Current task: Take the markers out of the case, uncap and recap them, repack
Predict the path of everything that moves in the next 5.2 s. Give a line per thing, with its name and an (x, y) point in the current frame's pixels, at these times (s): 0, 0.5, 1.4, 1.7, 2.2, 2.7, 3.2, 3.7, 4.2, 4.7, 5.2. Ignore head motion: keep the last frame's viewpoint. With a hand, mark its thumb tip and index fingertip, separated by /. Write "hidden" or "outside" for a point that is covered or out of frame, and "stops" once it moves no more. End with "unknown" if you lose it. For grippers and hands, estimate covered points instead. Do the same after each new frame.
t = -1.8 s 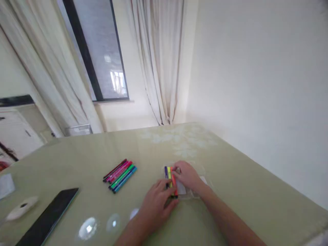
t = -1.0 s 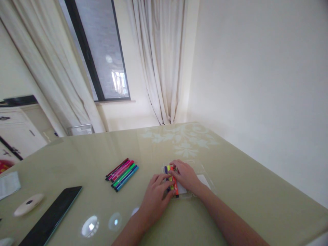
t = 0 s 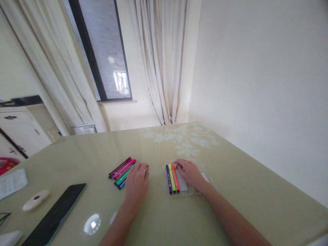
yellow marker: (172, 178) (172, 178) (172, 178) (172, 178) (172, 178) (172, 178) (174, 177) (174, 176) (174, 177) (165, 186) (165, 186)
orange marker: (176, 178) (176, 178) (176, 178) (176, 178) (176, 178) (176, 178) (176, 178) (176, 178) (176, 178) (168, 183) (168, 183)
light blue marker: (122, 184) (143, 173) (179, 166) (179, 177) (180, 178) (180, 178) (179, 179) (179, 179) (179, 179) (178, 177) (172, 175)
left hand: (147, 169)/(148, 169) (142, 173)/(140, 175) (176, 191)/(177, 180) (177, 196)/(181, 183) (176, 194)/(181, 184) (178, 193)/(179, 180) (176, 187)/(173, 174) (179, 190)/(173, 173) (179, 190)/(175, 176) (177, 190)/(181, 180) (175, 191)/(176, 185)
right hand: (179, 166)/(173, 164) (178, 163)/(174, 161) (180, 154)/(178, 151) (176, 165)/(175, 161) (176, 166)/(176, 168) (178, 172)/(175, 170) (178, 180)/(174, 173) (177, 182)/(173, 175) (178, 180)/(172, 172) (178, 179)/(175, 171) (176, 177)/(170, 171)

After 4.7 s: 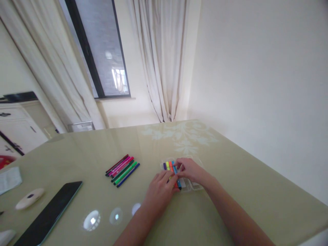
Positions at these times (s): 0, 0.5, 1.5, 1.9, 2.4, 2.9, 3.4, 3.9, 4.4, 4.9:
clear plastic marker case: (187, 180) (182, 179) (178, 180) stops
light blue marker: (177, 175) (170, 173) (165, 171) stops
dark blue marker: (129, 176) (129, 176) (160, 171) (162, 171) (174, 172) (169, 177) (170, 175) stops
bright green marker: (126, 174) (126, 174) (126, 174) (126, 174) (126, 174) (126, 174) (126, 174) (132, 167) (166, 167) (176, 176)
left hand: (176, 188)/(179, 177) (173, 188)/(174, 183) (165, 171)/(163, 170) (164, 171)/(163, 170) (173, 187)/(169, 172) (176, 194)/(174, 175) (176, 193)/(176, 179) (130, 169)/(129, 167) (167, 173)/(167, 170) (176, 194)/(178, 181)
right hand: (177, 176)/(174, 169) (174, 174)/(168, 169) (165, 163)/(164, 167) (166, 163)/(163, 162) (173, 162)/(172, 165) (170, 167)/(169, 167) (170, 169)/(169, 171) (171, 166)/(169, 168) (166, 161)/(166, 168) (171, 166)/(171, 164)

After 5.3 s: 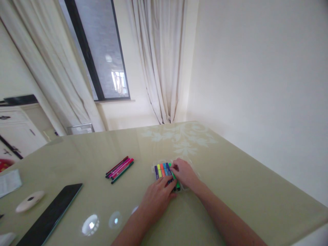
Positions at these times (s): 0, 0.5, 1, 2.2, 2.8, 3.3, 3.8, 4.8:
clear plastic marker case: (178, 179) (177, 178) (170, 174) stops
bright green marker: (175, 178) (165, 168) stops
dark green marker: (122, 173) (122, 173) (128, 167) (178, 164) (173, 175) stops
left hand: (173, 194)/(178, 182) (168, 191)/(171, 176) (130, 167)/(130, 165) (173, 191)/(171, 175) (171, 190)/(171, 177) (171, 189)/(176, 176) (170, 190)/(176, 178) (171, 190)/(176, 179)
right hand: (173, 168)/(172, 171) (172, 168)/(167, 166) (174, 167)/(168, 166) (176, 157)/(177, 156) (168, 169)/(171, 166) (169, 168)/(170, 165) (170, 170)/(171, 166) (172, 167)/(171, 165)

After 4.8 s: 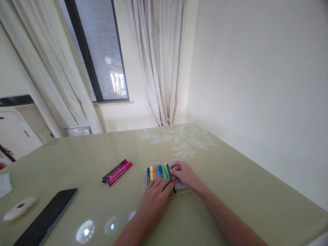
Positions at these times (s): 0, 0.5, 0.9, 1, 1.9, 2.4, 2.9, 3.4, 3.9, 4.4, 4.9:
dark green marker: (171, 178) (171, 177) (171, 177) (171, 177) (171, 175) (168, 172) (169, 177) stops
red marker: (121, 174) (121, 174) (121, 174) (121, 174) (121, 174) (121, 174) (127, 172) (165, 174) (175, 178) (172, 176) (171, 174)
left hand: (170, 195)/(175, 184) (170, 195)/(175, 187) (170, 194)/(176, 186) (170, 192)/(175, 185) (170, 192)/(174, 187) (172, 193)/(176, 188) (123, 174)/(124, 175) (161, 178)/(163, 175) (167, 193)/(168, 177) (170, 198)/(178, 185) (174, 197)/(178, 185)
right hand: (171, 171)/(171, 169) (170, 174)/(170, 171) (173, 172)/(170, 172) (172, 172)/(170, 170) (172, 171)/(169, 170) (171, 174)/(167, 175) (171, 166)/(168, 166) (165, 162)/(163, 162) (172, 162)/(174, 168) (170, 167)/(170, 169) (172, 172)/(170, 172)

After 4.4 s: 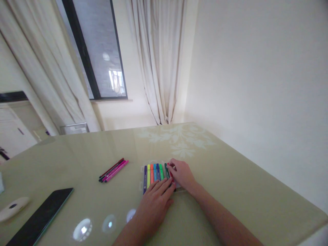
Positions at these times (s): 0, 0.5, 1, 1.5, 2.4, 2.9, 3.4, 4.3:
pink marker: (117, 171) (117, 171) (124, 164) (163, 169) (174, 175) (172, 176) stops
magenta marker: (115, 171) (115, 171) (115, 171) (115, 171) (115, 171) (121, 166) (161, 173) (175, 176)
left hand: (168, 197)/(177, 184) (172, 196)/(177, 184) (120, 172)/(118, 168) (155, 174)/(155, 174) (169, 198)/(174, 182) (119, 171)/(116, 166) (160, 176)/(160, 176) (172, 199)/(178, 184)
right hand: (168, 166)/(168, 168) (170, 171)/(168, 171) (171, 171)/(166, 171) (163, 168)/(161, 172) (172, 171)/(172, 175) (173, 167)/(173, 171) (164, 170)/(163, 175) (173, 170)/(172, 172)

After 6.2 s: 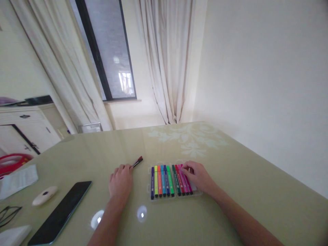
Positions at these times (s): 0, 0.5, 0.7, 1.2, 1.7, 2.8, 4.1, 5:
black marker: (136, 164) (185, 170) (199, 169) (194, 178) (191, 182) stops
brown marker: (137, 161) (137, 161) (137, 161) (137, 161) (137, 161) (166, 164) (195, 181) (193, 180)
left hand: (130, 168)/(130, 170) (180, 185)/(180, 179) (186, 200)/(190, 183) (185, 199)/(190, 185) (186, 199)/(191, 186) (157, 167)/(160, 172) (184, 200)/(189, 184) (182, 197)/(192, 185)
right hand: (182, 169)/(182, 173) (181, 161)/(177, 163) (190, 155)/(187, 154) (188, 163)/(186, 161) (183, 167)/(182, 165) (179, 166)/(178, 170) (186, 168)/(185, 167) (190, 182)/(184, 172)

